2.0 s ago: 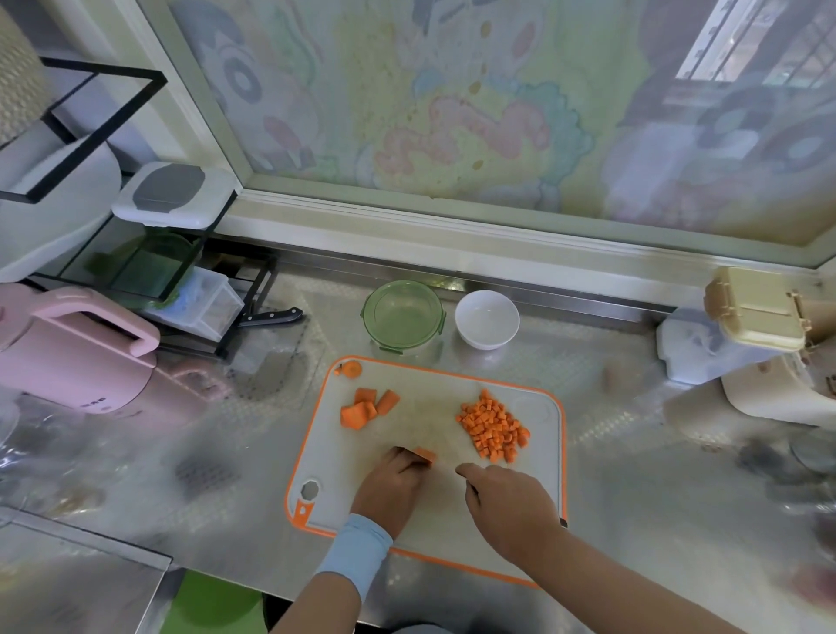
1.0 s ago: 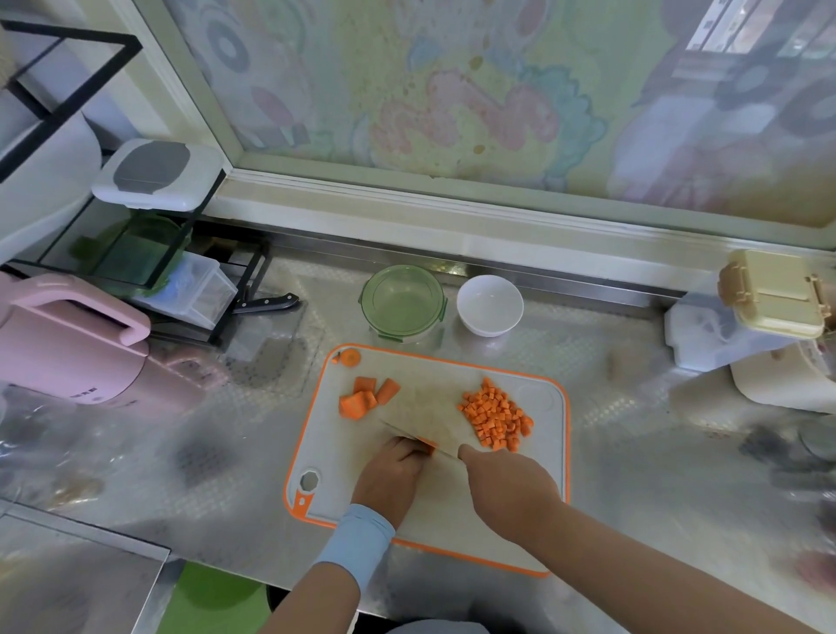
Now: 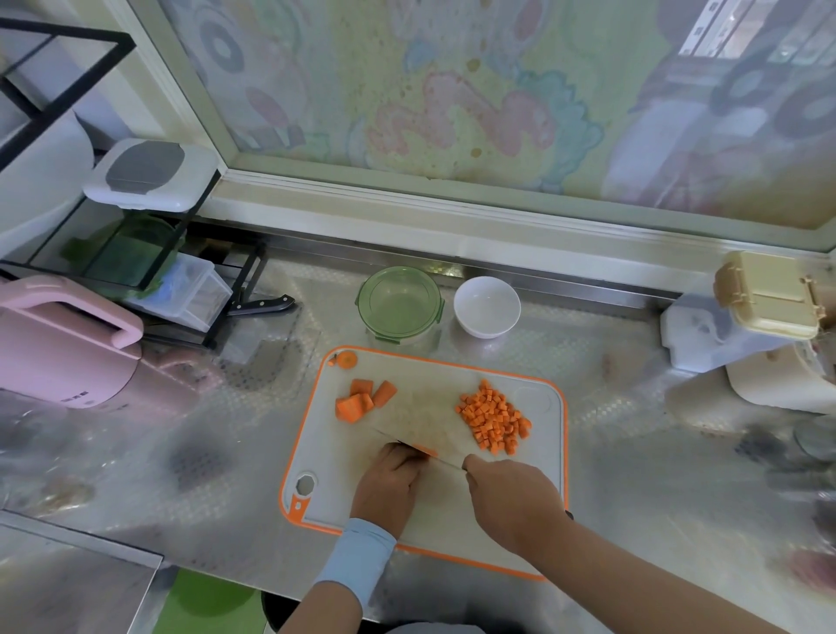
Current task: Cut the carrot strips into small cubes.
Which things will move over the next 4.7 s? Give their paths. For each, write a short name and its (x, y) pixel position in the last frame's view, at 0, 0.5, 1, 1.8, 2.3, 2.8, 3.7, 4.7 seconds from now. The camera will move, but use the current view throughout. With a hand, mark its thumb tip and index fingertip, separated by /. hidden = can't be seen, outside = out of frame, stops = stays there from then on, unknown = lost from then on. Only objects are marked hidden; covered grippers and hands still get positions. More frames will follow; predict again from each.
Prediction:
kitchen knife: (444, 463) (444, 463) (443, 461) (447, 470) (444, 469) (455, 441) (479, 429) (459, 436)
carrot piece: (418, 452) (418, 453) (417, 453) (422, 453) (421, 453) (421, 451) (447, 456) (424, 454)
left hand: (416, 465)/(423, 463) (415, 467)/(424, 462) (417, 467)/(422, 464) (415, 467)/(420, 464) (417, 467)/(422, 465) (420, 462)/(421, 468) (452, 457)/(452, 457) (411, 444)/(422, 441)
right hand: (483, 477)/(476, 476) (483, 481)/(476, 481) (475, 474)/(475, 479) (479, 486)/(478, 489) (480, 493)/(473, 493) (477, 453)/(484, 471) (496, 435)/(501, 452) (482, 452)/(484, 472)

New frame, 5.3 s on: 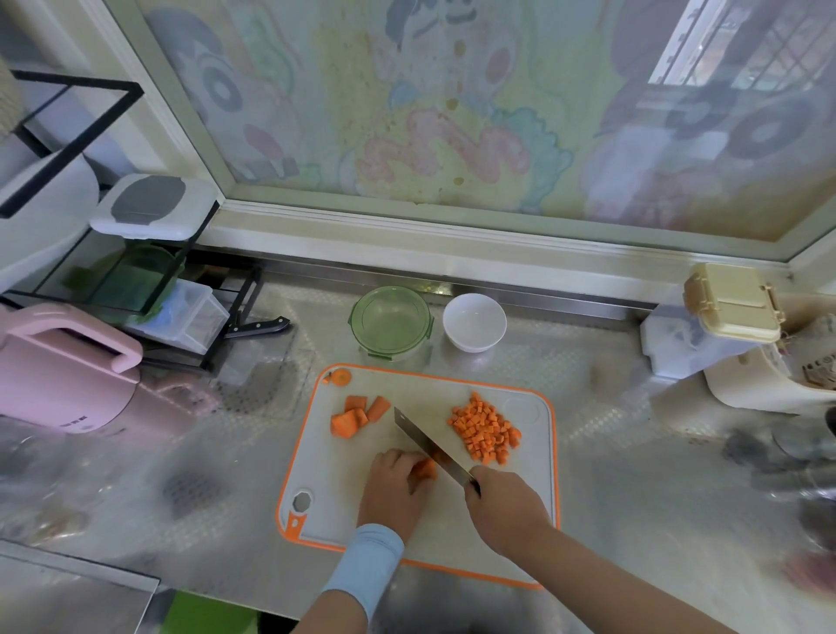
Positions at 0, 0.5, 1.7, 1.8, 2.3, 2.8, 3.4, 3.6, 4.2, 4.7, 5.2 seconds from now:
kitchen knife: (451, 465) (447, 471) (442, 490) (444, 490) (443, 484) (449, 496) stops
left hand: (425, 471)/(427, 459) (417, 487)/(428, 478) (411, 503)/(424, 489) (413, 498)/(424, 489) (418, 487)/(425, 488) (415, 491)/(426, 488) (418, 489)/(424, 488) (418, 491)/(423, 489) (416, 492)/(422, 490) stops
right hand: (472, 478)/(473, 500) (471, 483)/(473, 500) (488, 524)/(474, 518) (492, 526)/(477, 520) (476, 509)/(466, 506) (491, 529)/(480, 525) (473, 516)/(465, 515) (472, 510)/(471, 518) (481, 519)/(475, 520) (475, 516)/(469, 516) (473, 513)/(471, 518)

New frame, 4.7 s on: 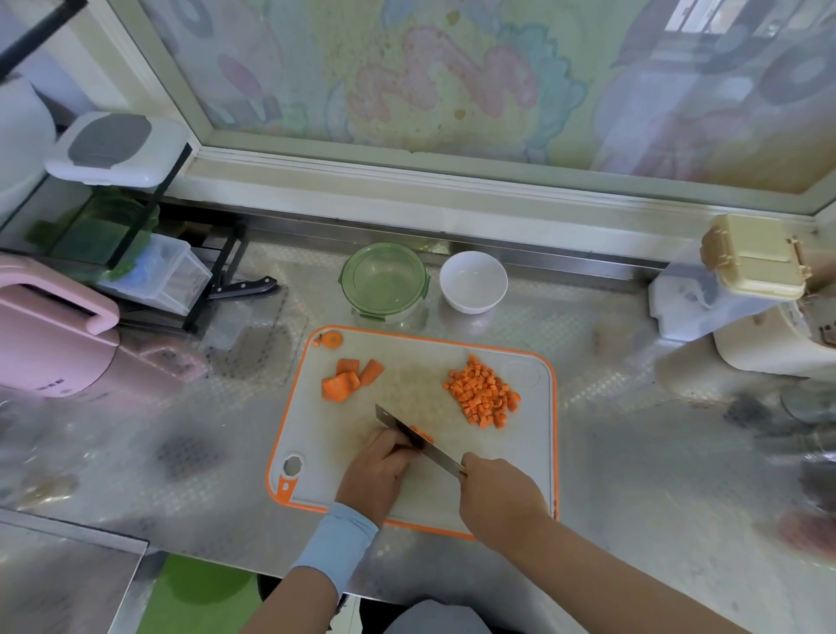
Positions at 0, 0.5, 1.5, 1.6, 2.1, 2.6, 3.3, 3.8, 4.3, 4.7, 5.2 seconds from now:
kitchen knife: (440, 457) (441, 458) (439, 465) (438, 464) (450, 436) (433, 449) (426, 404) (415, 410) (416, 437) (412, 443) (419, 450)
carrot piece: (418, 437) (417, 440) (418, 439) (418, 439) (439, 419) (450, 406) hidden hidden hidden hidden hidden
carrot piece: (336, 387) (336, 387) (336, 387) (336, 387) (336, 387) (335, 389) (339, 396) (344, 430) (383, 443) stops
left hand: (407, 452)/(416, 450) (407, 451)/(412, 451) (404, 457)/(409, 454) (405, 456)/(408, 454) (415, 440)/(416, 447) (347, 396)/(359, 383) (346, 402)/(354, 389) (346, 437)/(349, 422) (372, 453)/(384, 442) (374, 462)/(388, 452) (380, 458)/(386, 455)
right hand: (471, 479)/(465, 480) (469, 476)/(467, 481) (473, 486)/(472, 490) (471, 488)/(468, 489) (478, 445)/(486, 464) (458, 459)/(464, 481) (450, 419)/(450, 438) (440, 423)/(443, 441) (439, 440)/(447, 459) (435, 442)/(421, 433) (448, 455)/(433, 439)

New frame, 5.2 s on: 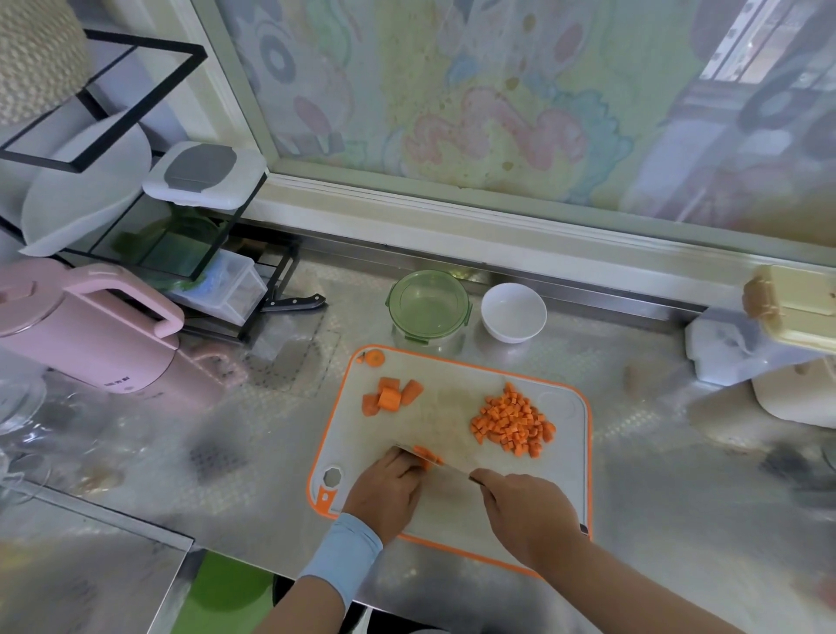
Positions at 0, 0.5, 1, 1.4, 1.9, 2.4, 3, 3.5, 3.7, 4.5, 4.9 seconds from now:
left hand: (419, 477)/(423, 475) (413, 477)/(421, 476) (412, 481)/(422, 478) (414, 480)/(423, 475) (415, 481)/(424, 473) (413, 483)/(423, 477) (412, 481)/(421, 476) (410, 485)/(419, 475) (407, 489)/(420, 474) (418, 482)/(422, 468) (416, 481)/(421, 469)
right hand: (487, 479)/(470, 463) (490, 484)/(484, 489) (489, 483)/(484, 488) (494, 490)/(490, 495) (486, 490)/(480, 495) (480, 482)/(482, 495) (485, 491)/(486, 502) (486, 499)/(478, 502) (480, 493)/(479, 502) (480, 504)/(474, 505) (481, 506)/(472, 506)

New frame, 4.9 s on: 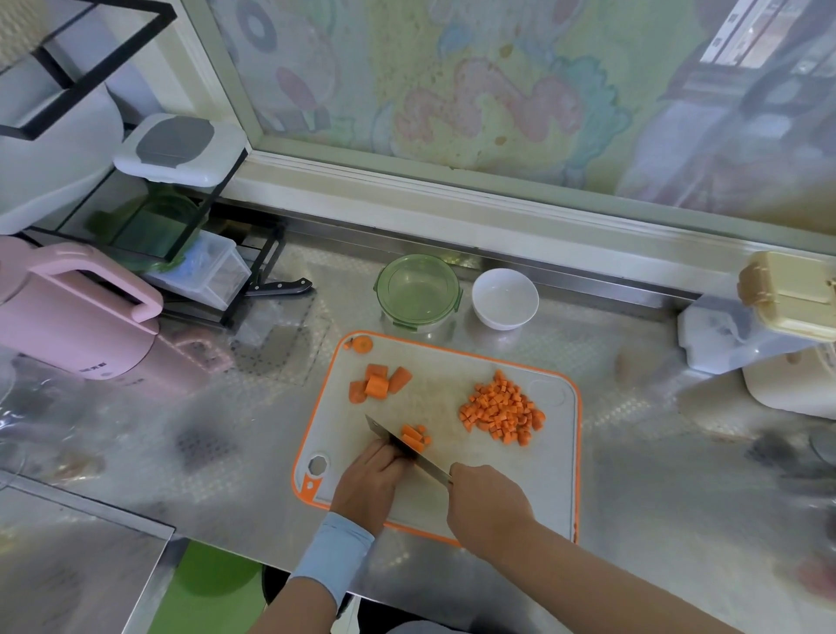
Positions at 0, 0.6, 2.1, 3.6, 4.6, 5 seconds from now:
kitchen knife: (430, 468) (437, 458) (465, 435) (470, 439) (489, 419) (486, 415)
carrot piece: (413, 441) (411, 444) (429, 443) (433, 454) stops
left hand: (403, 470)/(409, 457) (401, 452)/(405, 452) (429, 467)/(433, 466) (436, 464)/(439, 449) (444, 422)/(459, 421) (437, 422)/(425, 419)
right hand: (468, 495)/(459, 494) (463, 469)/(468, 488) (491, 448)/(493, 466) (496, 454)/(495, 472) (511, 434)/(513, 457) (508, 431)/(511, 455)

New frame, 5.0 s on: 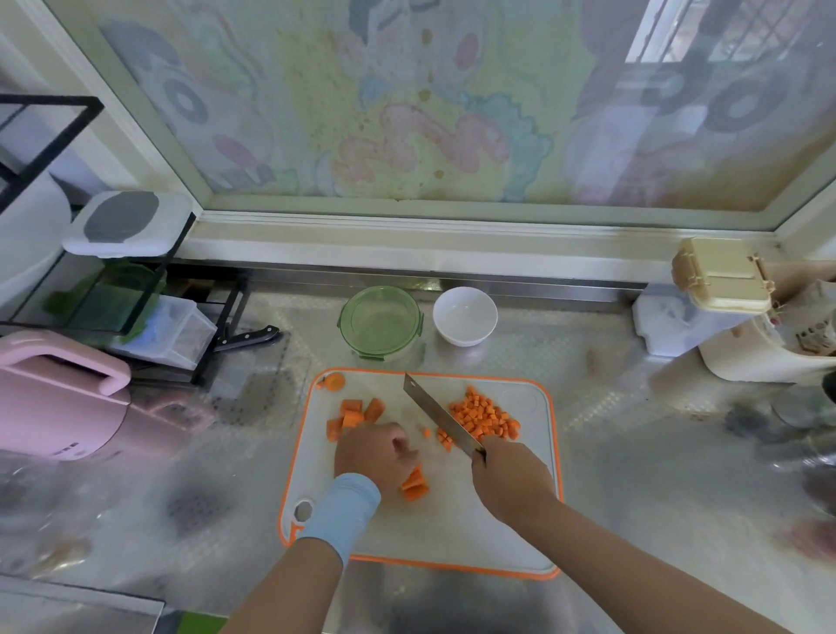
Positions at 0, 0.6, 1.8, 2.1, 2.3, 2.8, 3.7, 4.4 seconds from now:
kitchen knife: (458, 434) (459, 433) (439, 471) (438, 469) (435, 468) (440, 461) (441, 469) (439, 473)
left hand: (414, 448)/(403, 446) (405, 431)/(410, 430) (413, 481)/(431, 482) (408, 492)/(428, 491) (415, 487)/(435, 482) (430, 497)/(429, 499) (413, 496)/(408, 459) (414, 498)/(432, 496)
right hand: (482, 446)/(487, 469) (481, 446)/(486, 468) (462, 482)/(460, 499) (460, 479)/(458, 495) (457, 477)/(454, 494) (465, 468)/(468, 487) (467, 476)/(468, 497) (464, 478)/(461, 489)

